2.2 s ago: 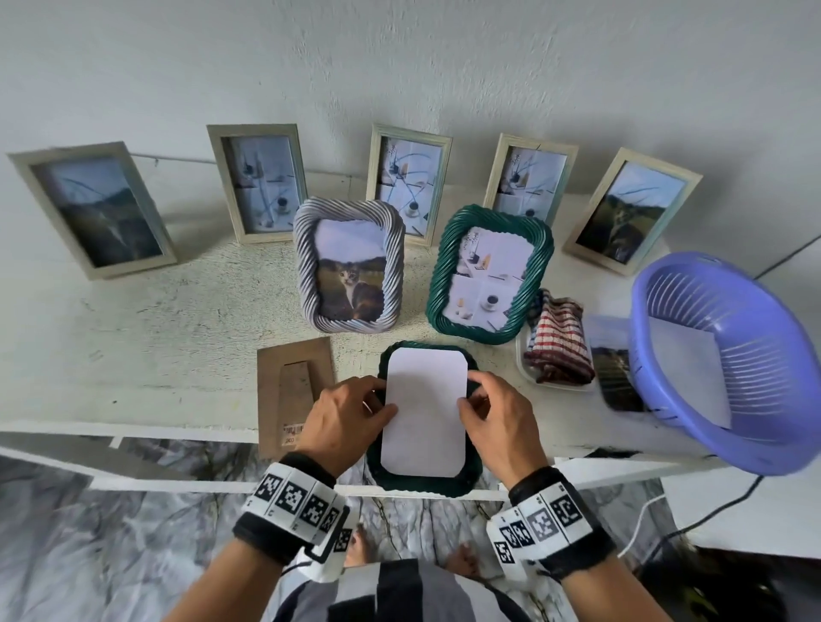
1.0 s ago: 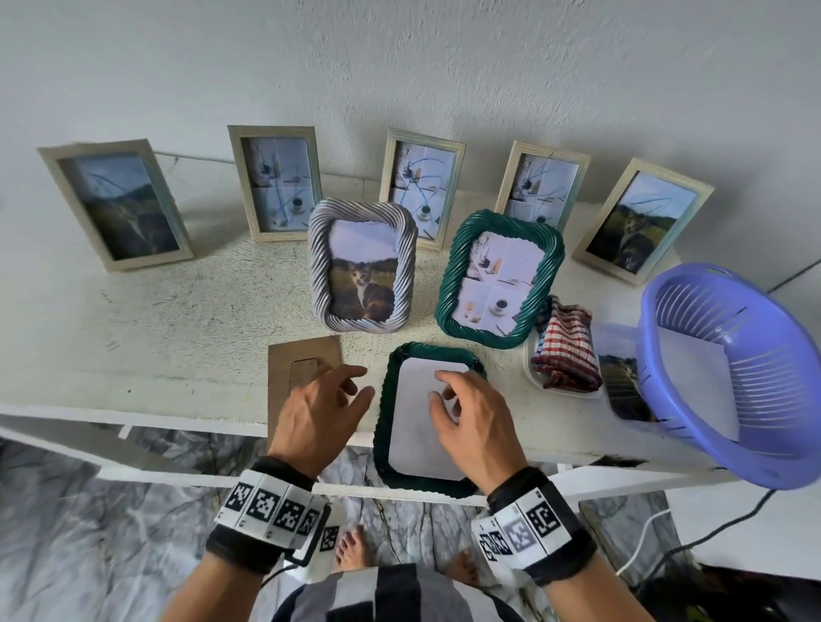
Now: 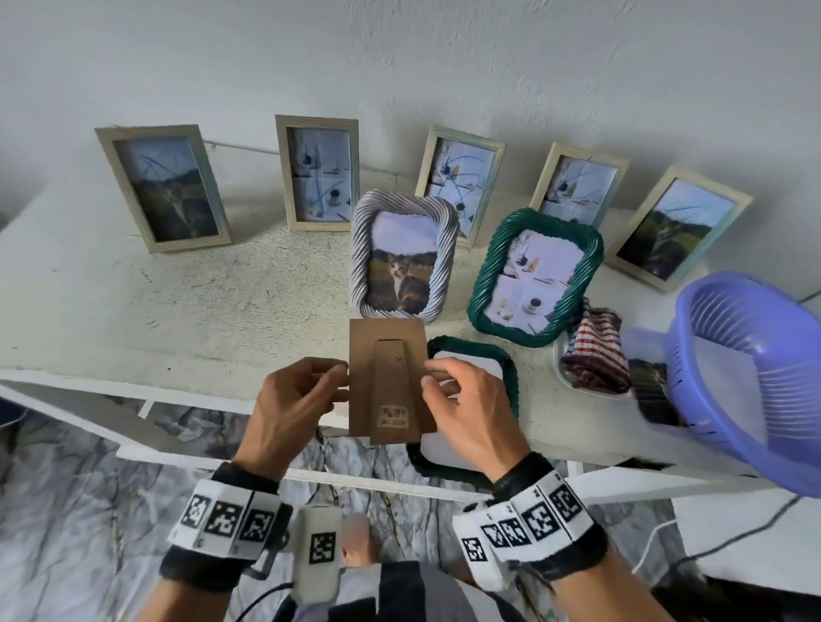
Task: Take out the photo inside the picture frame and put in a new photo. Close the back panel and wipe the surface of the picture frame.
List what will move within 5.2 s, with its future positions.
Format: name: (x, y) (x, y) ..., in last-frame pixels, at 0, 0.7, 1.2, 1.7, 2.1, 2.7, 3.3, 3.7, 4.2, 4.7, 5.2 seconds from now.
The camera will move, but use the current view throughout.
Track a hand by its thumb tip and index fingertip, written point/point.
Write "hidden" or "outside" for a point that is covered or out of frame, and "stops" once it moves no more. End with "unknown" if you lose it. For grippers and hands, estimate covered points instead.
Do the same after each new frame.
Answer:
brown cardboard back panel with stand: (389, 380) (471, 413) stops
left hand: (341, 366)/(349, 365) (435, 399)/(437, 399) (439, 399)/(440, 397) (444, 407)/(441, 398) (473, 443)/(460, 405) (470, 446)/(457, 405) (478, 456)/(453, 407) (491, 467)/(455, 410) (496, 462)/(452, 411) stops
right hand: (428, 377)/(424, 365) (504, 420)/(501, 408) (497, 421)/(496, 412) (490, 427)/(490, 435) (511, 452)/(502, 442) (493, 494)/(494, 477) (501, 492)/(498, 473) (504, 489)/(508, 469) (496, 473)/(509, 472) (500, 474)/(502, 465) (505, 473)/(504, 454)

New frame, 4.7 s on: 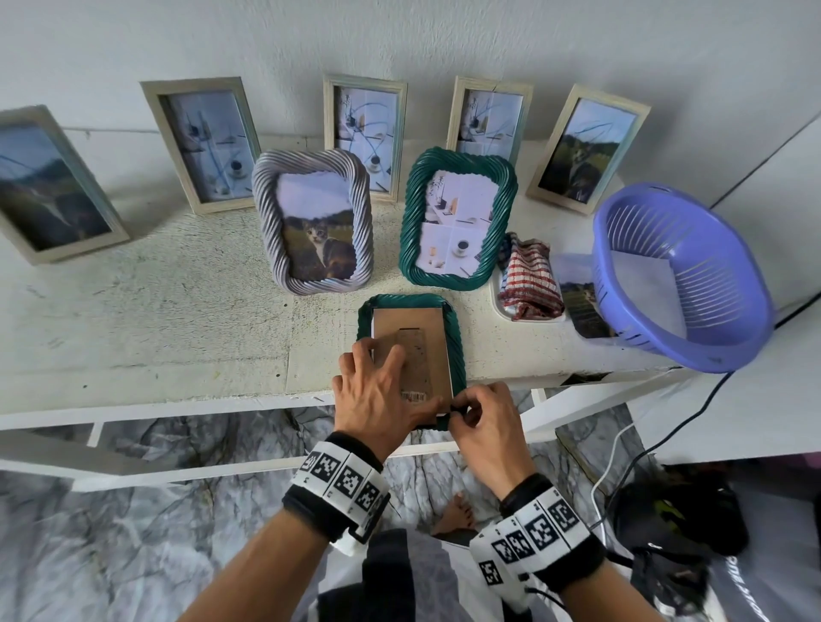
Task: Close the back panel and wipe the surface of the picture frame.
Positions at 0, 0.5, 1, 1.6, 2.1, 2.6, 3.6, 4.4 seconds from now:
left hand: (442, 401)/(399, 365) (443, 400)/(400, 366) (373, 394)/(367, 380) (373, 416)/(366, 420) (365, 412)/(369, 405) (366, 412)/(369, 408) (427, 373)/(415, 333) (430, 371)/(416, 330)
right hand: (453, 415)/(453, 407) (457, 413)/(453, 396) (426, 438)/(418, 391) (424, 431)/(415, 387) (425, 429)/(414, 385) (425, 430)/(415, 386) (435, 325)/(448, 320) (457, 310)/(445, 310)

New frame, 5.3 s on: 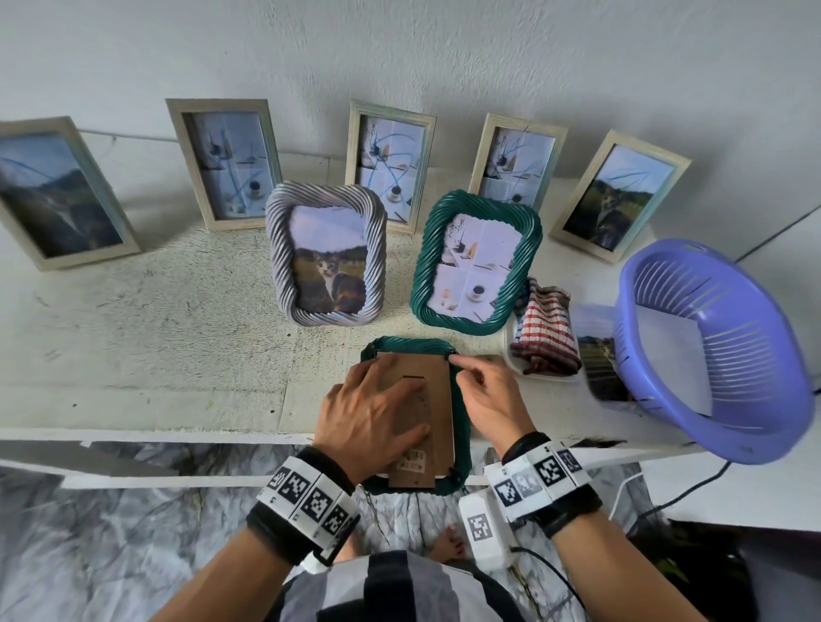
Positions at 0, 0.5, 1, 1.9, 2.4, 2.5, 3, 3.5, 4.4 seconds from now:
green rope-pattern picture frame: (416, 415) (416, 415) (410, 414) (437, 411) (422, 399) (419, 403) stops
brown cardboard back panel with stand: (417, 418) (411, 418) (411, 417) (439, 405) hidden hidden hidden hidden hidden
red and white checked cloth: (544, 330) (544, 330) (544, 330) (544, 330) (544, 330) (544, 330) (544, 330) (544, 321) (423, 367)
left hand: (431, 424)/(422, 374) (384, 375)/(371, 358) (385, 377)/(372, 352) (353, 299)/(402, 316) (381, 393)/(380, 350) (377, 399)/(371, 356) (402, 468)/(371, 362) (401, 493)/(373, 367) (400, 487)/(373, 361)
right hand: (463, 370)/(448, 356) (423, 409)/(427, 377) (423, 410)/(427, 377) (401, 401)/(428, 348) (464, 383)/(459, 371) (459, 384)/(455, 369) (490, 351)/(497, 350) (534, 315)/(544, 305) (442, 396)/(432, 381)

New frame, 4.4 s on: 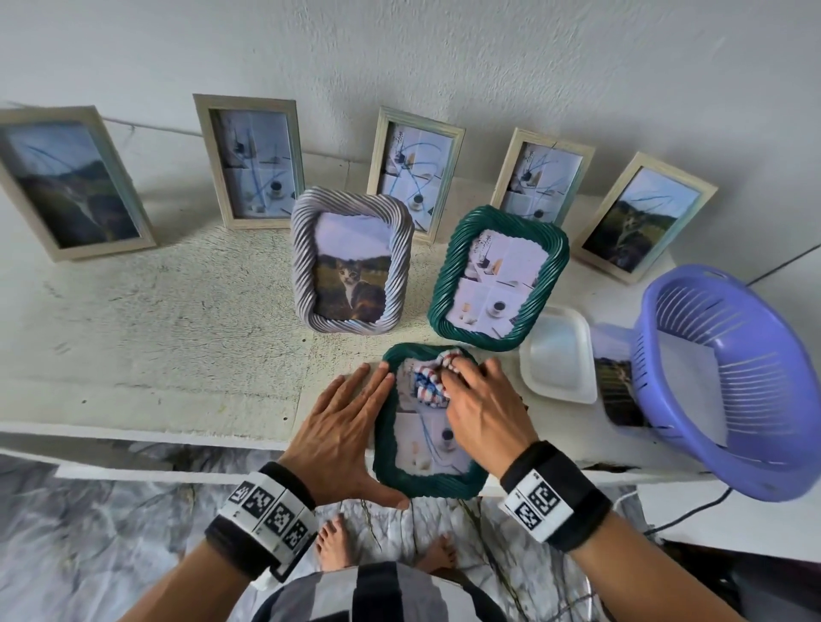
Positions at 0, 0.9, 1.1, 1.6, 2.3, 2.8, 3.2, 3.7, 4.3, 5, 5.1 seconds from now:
green rope-pattern picture frame: (432, 421) (432, 421) (432, 421) (432, 421) (432, 421) (432, 421) (432, 421) (432, 421) (442, 418) (419, 388) (409, 390)
white-backed still-life photo: (428, 419) (428, 419) (428, 419) (428, 419) (428, 419) (428, 419) (428, 419) (428, 419) (441, 414) (381, 394) (370, 391)
red and white checked cloth: (439, 381) (429, 396) (442, 469) (458, 437) (471, 439) (470, 464) (576, 346) (568, 357) stops
left hand: (413, 505)/(388, 373) (413, 505)/(387, 378) (414, 505)/(387, 377) (414, 506)/(388, 375) (416, 505)/(390, 376) (414, 507)/(390, 373) (414, 508)/(390, 375) (426, 508)/(401, 381) (443, 500)/(406, 381) (448, 402)/(416, 329) (437, 410)/(405, 324)
right hand: (457, 412)/(446, 395) (451, 425)/(431, 392) (471, 490)/(441, 466) (482, 457)/(460, 436) (490, 460)/(463, 440) (496, 471)/(464, 457) (571, 338)/(578, 338) (515, 389)/(523, 377) (476, 409)/(472, 408) (443, 416)/(445, 383) (467, 407)/(456, 374)

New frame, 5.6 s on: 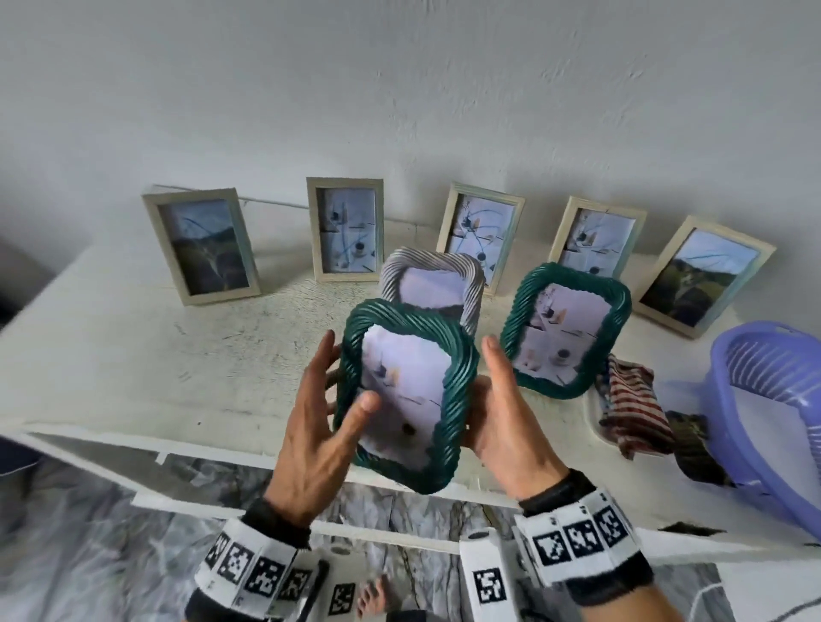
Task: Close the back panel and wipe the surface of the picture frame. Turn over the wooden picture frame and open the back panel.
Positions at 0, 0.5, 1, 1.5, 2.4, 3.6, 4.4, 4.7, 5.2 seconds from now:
green rope-pattern picture frame: (404, 394) (295, 315) (297, 320) stops
white-backed still-life photo: (402, 396) (295, 320) (298, 324) stops
wooden picture frame with cat photo: (703, 277) (703, 277) (703, 277) (703, 277) (692, 277) (551, 413) (493, 453) (486, 455) (484, 457)
left hand: (366, 395)/(336, 328) (220, 244)/(271, 264) (227, 249)/(277, 284) (283, 255)/(289, 253) (687, 232)/(667, 239) (525, 383)/(528, 332) (508, 446)/(489, 411) (457, 431)/(447, 427) (451, 444)/(443, 424)
right hand: (476, 336)/(424, 349) (319, 233)/(315, 274) (333, 257)/(336, 260) (420, 264)/(413, 241) (777, 264)/(771, 268) (618, 409)/(621, 374) (527, 452)/(515, 446) (536, 465)/(540, 450) (527, 460)/(522, 433)

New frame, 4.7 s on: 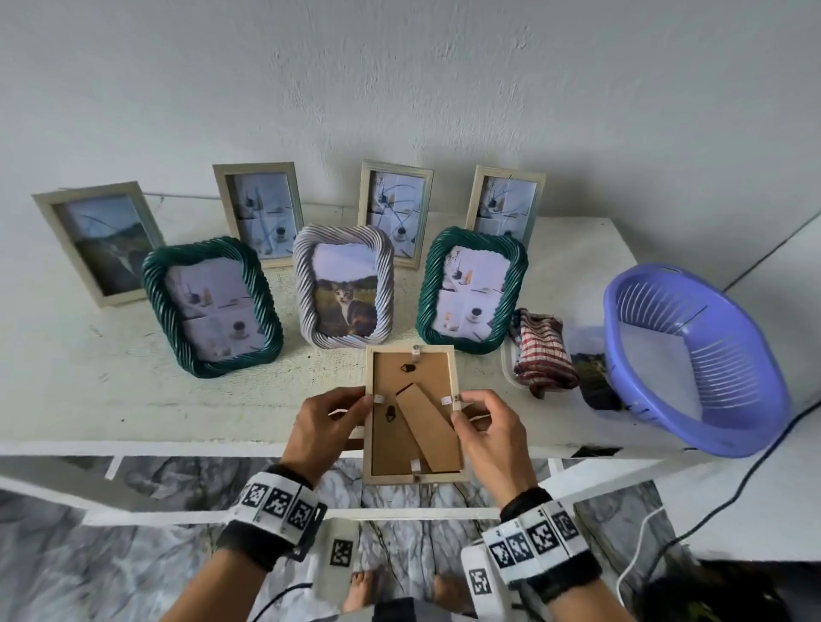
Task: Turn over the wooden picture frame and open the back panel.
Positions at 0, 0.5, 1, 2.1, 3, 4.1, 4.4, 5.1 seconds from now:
left hand: (377, 392)/(372, 391) (381, 408)/(373, 391) (379, 407)/(375, 394) (384, 383)/(369, 397) (379, 392)/(373, 400) (377, 417)/(372, 410) (376, 416)/(372, 410) (376, 410)/(372, 410)
right hand: (455, 414)/(458, 401) (452, 412)/(446, 390) (441, 403)/(453, 389) (452, 407)/(454, 402) (418, 363)/(437, 366) (403, 508)/(431, 492) (405, 491)/(416, 481) (410, 437)/(428, 426)

